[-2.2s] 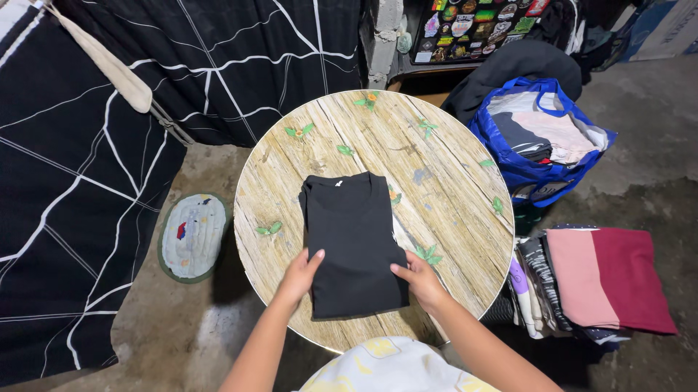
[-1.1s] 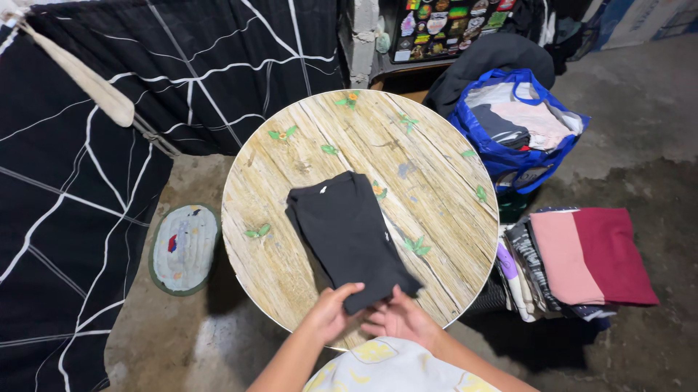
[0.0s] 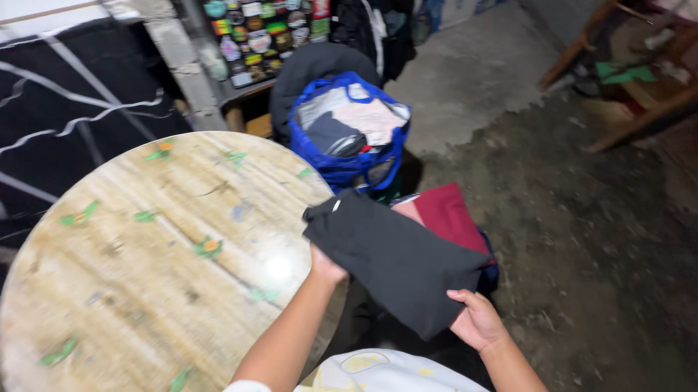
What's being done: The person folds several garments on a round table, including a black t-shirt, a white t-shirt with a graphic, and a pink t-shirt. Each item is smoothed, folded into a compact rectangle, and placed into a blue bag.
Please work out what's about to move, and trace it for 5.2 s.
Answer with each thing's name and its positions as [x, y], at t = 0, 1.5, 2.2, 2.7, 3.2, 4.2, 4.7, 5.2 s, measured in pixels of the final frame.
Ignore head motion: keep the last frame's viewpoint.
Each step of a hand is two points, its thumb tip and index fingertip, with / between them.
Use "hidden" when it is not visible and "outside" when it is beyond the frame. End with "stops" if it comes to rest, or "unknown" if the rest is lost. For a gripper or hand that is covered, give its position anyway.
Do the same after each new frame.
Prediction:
black t-shirt: [395, 261] [428, 217] stops
white Boracay graphic shirt: hidden hidden hidden hidden [335, 75] [239, 199] [231, 197] [197, 211]
pale pink t-shirt: [369, 120] [369, 120] [369, 120] [369, 120] [358, 103] [129, 189] [116, 210] outside
left hand: [321, 214]/[351, 205] [332, 169]/[318, 154] [319, 173]/[296, 154] [323, 172]/[301, 155] [320, 162]/[313, 161] [147, 225]/[160, 217] [153, 234]/[152, 232] [202, 245]/[176, 229]
right hand: [451, 291]/[435, 276] [377, 148]/[374, 136] [377, 128]/[374, 115] [372, 134]/[359, 108] [359, 86]/[353, 81] [256, 211]/[249, 197] [245, 259]/[229, 239] [175, 248]/[156, 242]

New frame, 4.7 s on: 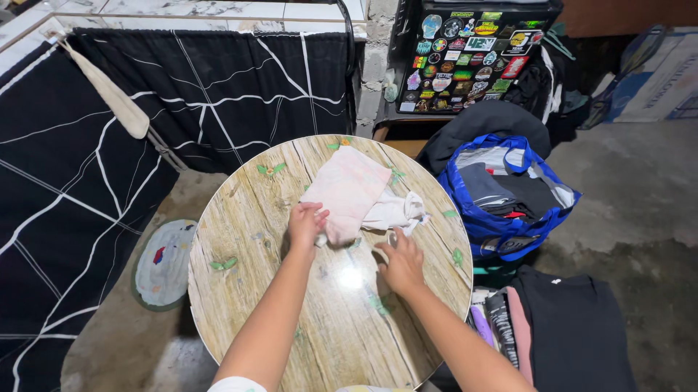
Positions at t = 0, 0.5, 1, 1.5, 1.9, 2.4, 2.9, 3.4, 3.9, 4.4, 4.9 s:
white Boracay graphic shirt: [395, 212] [376, 214] [342, 220] [338, 216] [346, 219] [343, 232] [343, 248] [299, 266] [361, 287] [375, 288] [319, 269]
pale pink t-shirt: [345, 193] [299, 189] stops
left hand: [316, 211]/[316, 208] [354, 240]/[338, 217] [329, 185]/[341, 181] [296, 161]/[313, 160] [312, 174]/[331, 174] [317, 202]/[331, 200] [317, 228]/[335, 230] [252, 196]/[308, 202] [289, 246]/[312, 242] [307, 250]/[324, 209] [267, 177]/[287, 184]
right hand: [382, 270]/[377, 246] [351, 237]/[339, 225] [356, 209]/[360, 188] [386, 158]/[381, 157] [359, 193]/[362, 178] [367, 213]/[363, 194] [369, 242]/[365, 210] [337, 280]/[310, 293] [450, 225]/[401, 229] [386, 252]/[378, 253] [412, 322]/[399, 297]

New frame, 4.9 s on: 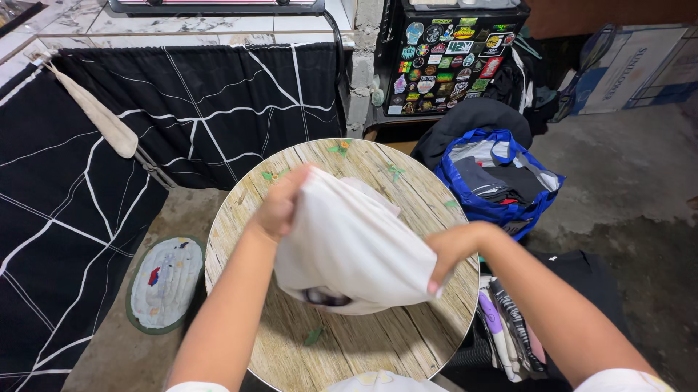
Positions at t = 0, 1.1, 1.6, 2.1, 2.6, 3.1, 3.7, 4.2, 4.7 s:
white Boracay graphic shirt: [349, 248] [393, 168] [379, 187] [369, 203] [362, 196] [359, 181] [383, 52] [370, 120] [371, 240]
left hand: [296, 165]/[315, 171] [244, 144]/[242, 152] [254, 140]/[270, 146] [249, 152]/[242, 135] [215, 119]/[239, 123] [202, 117]/[201, 115] outside/[139, 9] [157, 35]/[170, 15] [214, 266]/[229, 263]
right hand: [436, 291]/[419, 274] [545, 133]/[536, 132] [532, 132]/[539, 134] [540, 157]/[541, 152] [514, 130]/[512, 129] [540, 129]/[544, 119] [549, 46]/[525, 24] [578, 44]/[556, 25] [509, 291]/[493, 276]

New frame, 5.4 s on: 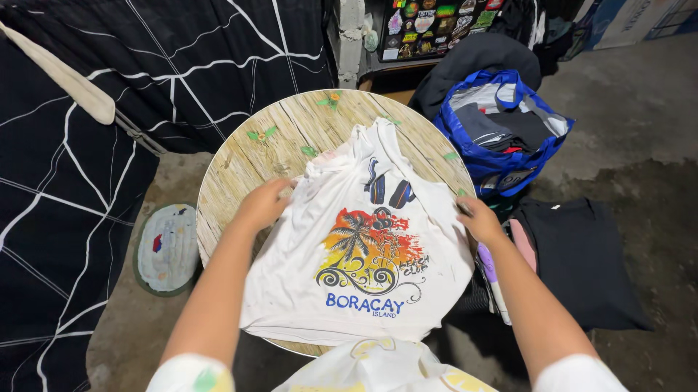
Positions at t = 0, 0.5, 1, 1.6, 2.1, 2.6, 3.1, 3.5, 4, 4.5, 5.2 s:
white Boracay graphic shirt: [363, 242] [365, 244] [366, 246] [370, 243] [354, 204] [379, 143] [342, 128] [350, 167] [349, 206] [358, 196] [366, 166]
left hand: [288, 199]/[291, 187] [319, 183]/[315, 176] [317, 189]/[312, 182] [267, 161]/[263, 164] [185, 90]/[187, 91] [152, 114]/[150, 102] [45, 34]/[42, 26] [80, 72]/[99, 56] [212, 150]/[225, 149] [196, 145]/[205, 149] [178, 54]/[193, 59]
right hand: [458, 219]/[460, 200] [440, 210]/[438, 190] [461, 188]/[467, 190] [520, 197]/[503, 182] [530, 203]/[523, 196] [563, 89]/[586, 54] [610, 30]/[612, 25] [607, 49]/[604, 34] [503, 138]/[484, 140] [539, 128]/[527, 130] [544, 80]/[535, 74]

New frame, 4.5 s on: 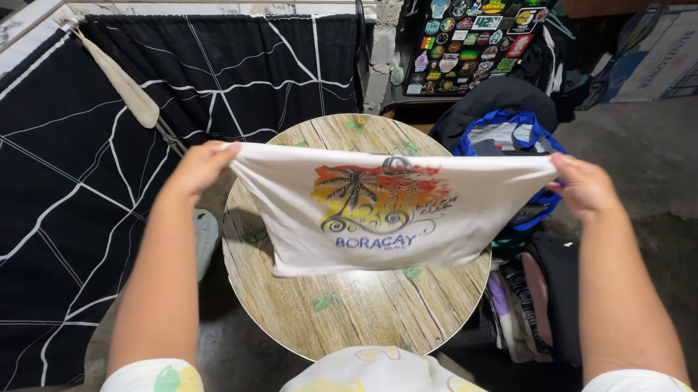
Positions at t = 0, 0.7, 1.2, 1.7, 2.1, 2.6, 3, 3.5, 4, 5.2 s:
white Boracay graphic shirt: [380, 207] [390, 177] [393, 159] [339, 162] [402, 122] [397, 150] [382, 230] [381, 234] [373, 231] [607, 302]
left hand: [240, 147]/[246, 152] [241, 67]/[251, 73] [405, 107]/[400, 85] [295, 65]/[298, 55] [286, 83]/[289, 75] [326, 111]/[323, 101] [323, 261]/[331, 252] [328, 210]/[332, 192] [387, 275]/[393, 286] [547, 269]/[526, 249]
right hand: [554, 158]/[543, 160] [560, 113]/[552, 108] [439, 145]/[431, 89] [432, 190]/[429, 176] [517, 108]/[526, 89] [501, 129]/[501, 119] [473, 276]/[465, 266] [444, 228]/[449, 219] [416, 245]/[411, 242] [599, 369]/[615, 369]

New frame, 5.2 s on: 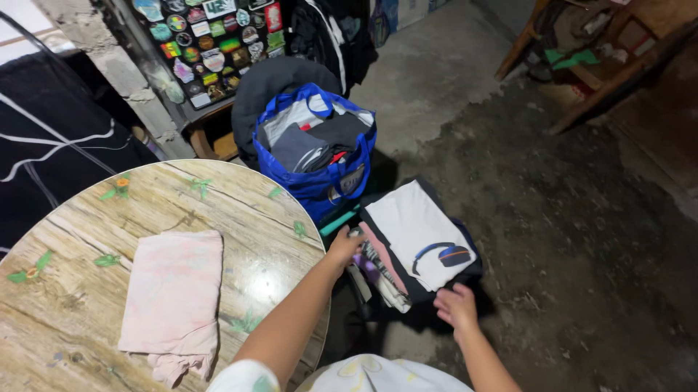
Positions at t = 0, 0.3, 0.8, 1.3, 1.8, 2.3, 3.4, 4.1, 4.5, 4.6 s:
pale pink t-shirt: [174, 299] [174, 299] [170, 299] [153, 346] [177, 356] [192, 326] [68, 388] [188, 354] outside [134, 366]
left hand: [367, 232]/[350, 219] [296, 258]/[291, 240] [165, 305]/[167, 294] [89, 348]/[151, 316] [139, 374]/[155, 338] [136, 338]/[128, 321] outside outside outside outside
right hand: [439, 289]/[452, 279] [378, 281]/[379, 279] [253, 326]/[246, 298] [198, 326]/[198, 328] [215, 291]/[205, 290] [256, 254]/[251, 249] [221, 235]/[218, 216] [245, 222]/[232, 226] [247, 170]/[232, 163] [238, 146]/[226, 139]

